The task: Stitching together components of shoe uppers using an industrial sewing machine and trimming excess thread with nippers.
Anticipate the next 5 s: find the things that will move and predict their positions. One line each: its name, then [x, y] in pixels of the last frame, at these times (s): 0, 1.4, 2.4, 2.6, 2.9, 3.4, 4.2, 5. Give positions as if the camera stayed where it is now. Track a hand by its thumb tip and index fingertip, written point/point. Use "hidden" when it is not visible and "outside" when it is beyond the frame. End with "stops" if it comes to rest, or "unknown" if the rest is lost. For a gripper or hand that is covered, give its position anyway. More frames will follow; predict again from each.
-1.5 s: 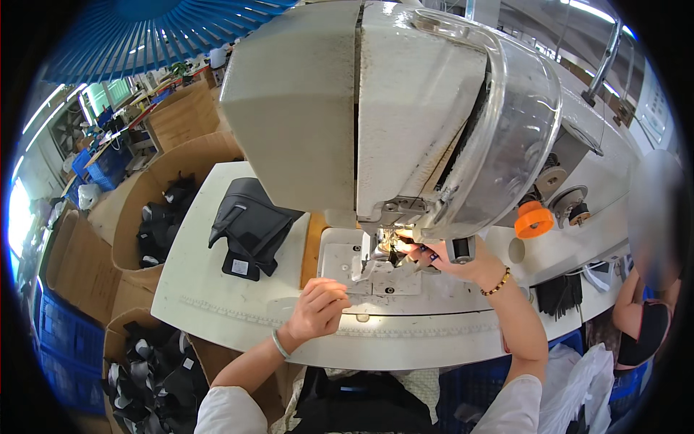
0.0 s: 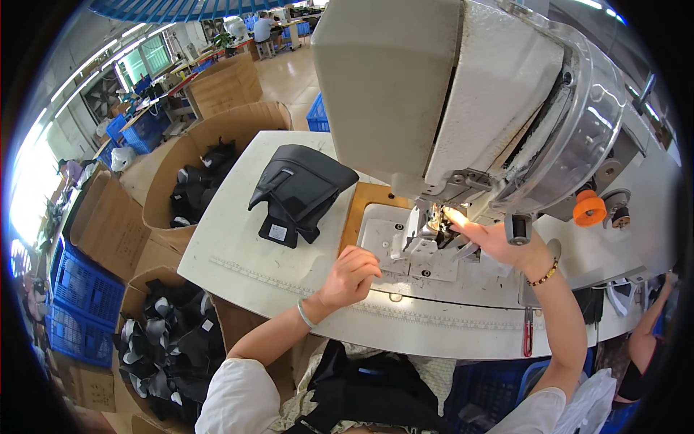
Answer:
blue-handled thread nippers: [466, 251] hidden [462, 314] [460, 309] [461, 307] [467, 309] [473, 308] [516, 305]
silver metal bobbin: hidden hidden [445, 298] [436, 304] [435, 305] [435, 307] [430, 304] [427, 300]
left hand: [367, 270]/[376, 274] [412, 311]/[418, 305] [401, 300]/[410, 286] [424, 305]/[437, 290] [425, 310]/[438, 298] [422, 311]/[432, 299] [423, 310]/[428, 298] [423, 306]/[424, 295]
right hand: [464, 236]/[466, 229] [416, 325]/[417, 301] [440, 308]/[447, 293] [439, 307]/[440, 294] [445, 304]/[437, 300] [442, 307]/[441, 306] [454, 309]/[453, 309] [497, 303]/[495, 300]

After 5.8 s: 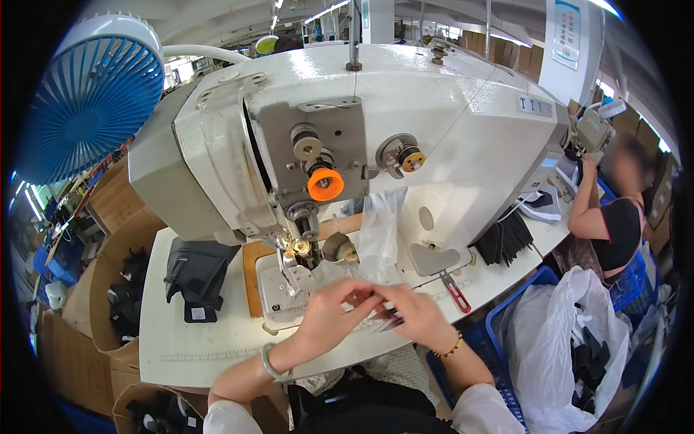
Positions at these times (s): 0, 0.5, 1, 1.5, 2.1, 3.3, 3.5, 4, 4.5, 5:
blue-handled thread nippers: [389, 318] [471, 238] [472, 205] [450, 197] [420, 202] [419, 233] [473, 156] [376, 219] [366, 212] [357, 206]
gold bobbin with black thread: [412, 161] hidden hidden hidden [412, 290] [385, 228] [375, 224] [342, 218] [318, 201] [317, 215]
silver metal bobbin: [396, 263] [452, 210] [458, 188] [427, 179] [410, 167] [412, 165] [412, 165] [399, 156] [403, 157] [408, 158]
left hand: [373, 301]/[373, 287] [392, 181]/[408, 140] [397, 190]/[413, 152] [448, 315]/[461, 287] [413, 309]/[414, 274] [353, 218]/[379, 210] [349, 214]/[372, 206] [328, 206]/[353, 196] [319, 200]/[343, 191] [317, 207]/[336, 196]
right hand: [382, 312]/[376, 286] [437, 220]/[458, 201] [468, 184]/[450, 173] [432, 180]/[424, 162] [411, 172]/[395, 184] [429, 202]/[428, 189] [430, 174]/[430, 167] [404, 200]/[409, 191] [412, 180]/[411, 167] [382, 199]/[391, 190]

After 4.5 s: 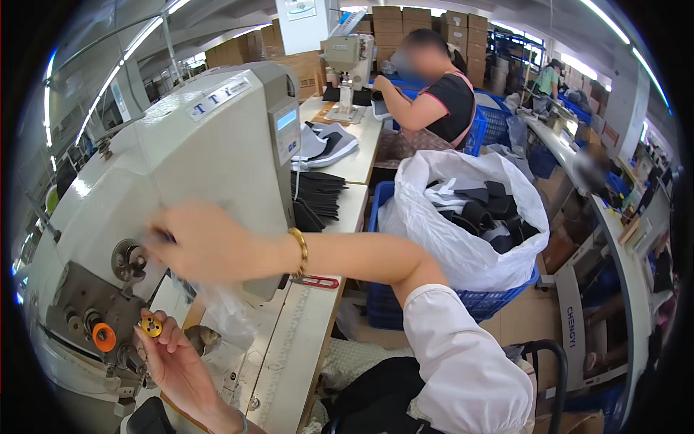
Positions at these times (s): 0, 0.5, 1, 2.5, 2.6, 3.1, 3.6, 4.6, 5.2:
blue-handled thread nippers: [160, 319] [151, 320] hidden [216, 84] [209, 75] [176, 32] [196, 203] [265, 347] [266, 368]
gold bobbin with black thread: [151, 325] [156, 336] [166, 319] [176, 318] [186, 313] [194, 298] [202, 282] hidden [258, 384]
silver metal bobbin: [144, 252] [146, 245] [149, 238] stops
left hand: [137, 334]/[143, 312] [142, 339]/[146, 319] [147, 328]/[158, 307] [163, 327]/[170, 306] [171, 324]/[179, 301] [384, 286]/[386, 257] [218, 286]/[142, 274] [240, 351]/[203, 315] [267, 401]/[256, 400]
right hand: [162, 266]/[156, 256] [159, 299]/[160, 285] [178, 261]/[167, 254] [185, 107]/[162, 75] [160, 84]/[135, 63] [144, 44]/[150, 44] [167, 227]/[181, 238] [263, 335]/[228, 345] [259, 383]/[264, 383]

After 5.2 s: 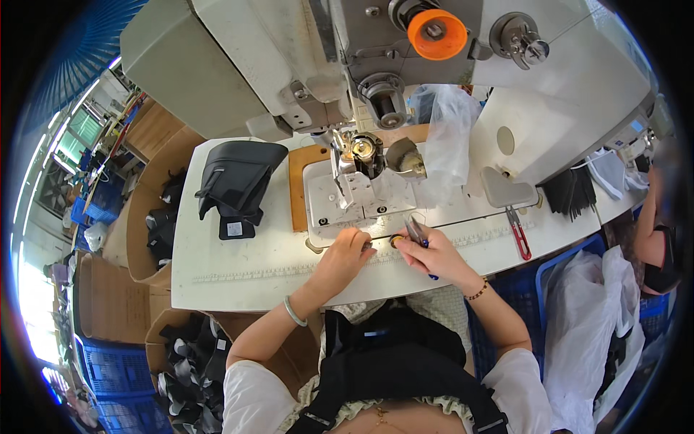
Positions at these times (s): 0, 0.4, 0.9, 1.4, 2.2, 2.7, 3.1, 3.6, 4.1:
blue-handled thread nippers: [419, 240] [406, 244] [407, 235] [408, 233] [402, 232] [416, 214] [407, 178] [389, 160] [409, 162]
gold bobbin with black thread: [396, 241] [381, 249] [376, 236] [367, 231] [356, 239] [370, 220] hidden hidden hidden
steel bobbin case: [367, 247] [368, 236] [373, 232] [369, 227] [360, 236] [372, 223] hidden hidden hidden
left hand: [372, 254]/[366, 243] [367, 247]/[364, 239] [372, 250]/[377, 220] [363, 236]/[370, 214] [355, 239]/[366, 228] [351, 202]/[374, 213] [373, 187]/[390, 190] [367, 179]/[371, 176] [364, 182]/[375, 176]
right hand: [398, 242]/[399, 246] [385, 249]/[391, 259] [382, 240]/[384, 242] [388, 234]/[379, 243] [386, 241]/[389, 238] [387, 221]/[379, 203] [392, 175]/[383, 153] [382, 163]/[379, 151] [387, 165]/[383, 155]

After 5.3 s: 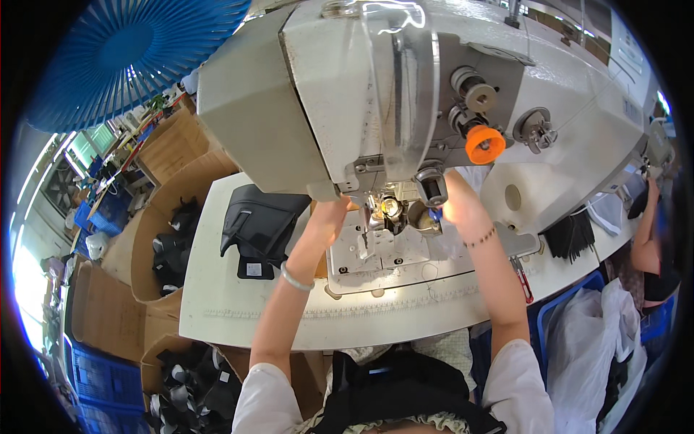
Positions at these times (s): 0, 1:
round metal hook cover: [421, 216] [395, 214]
left hand: [347, 189]/[352, 186] [360, 180]/[362, 173]
right hand: [422, 172]/[416, 170] [414, 211]/[422, 201]

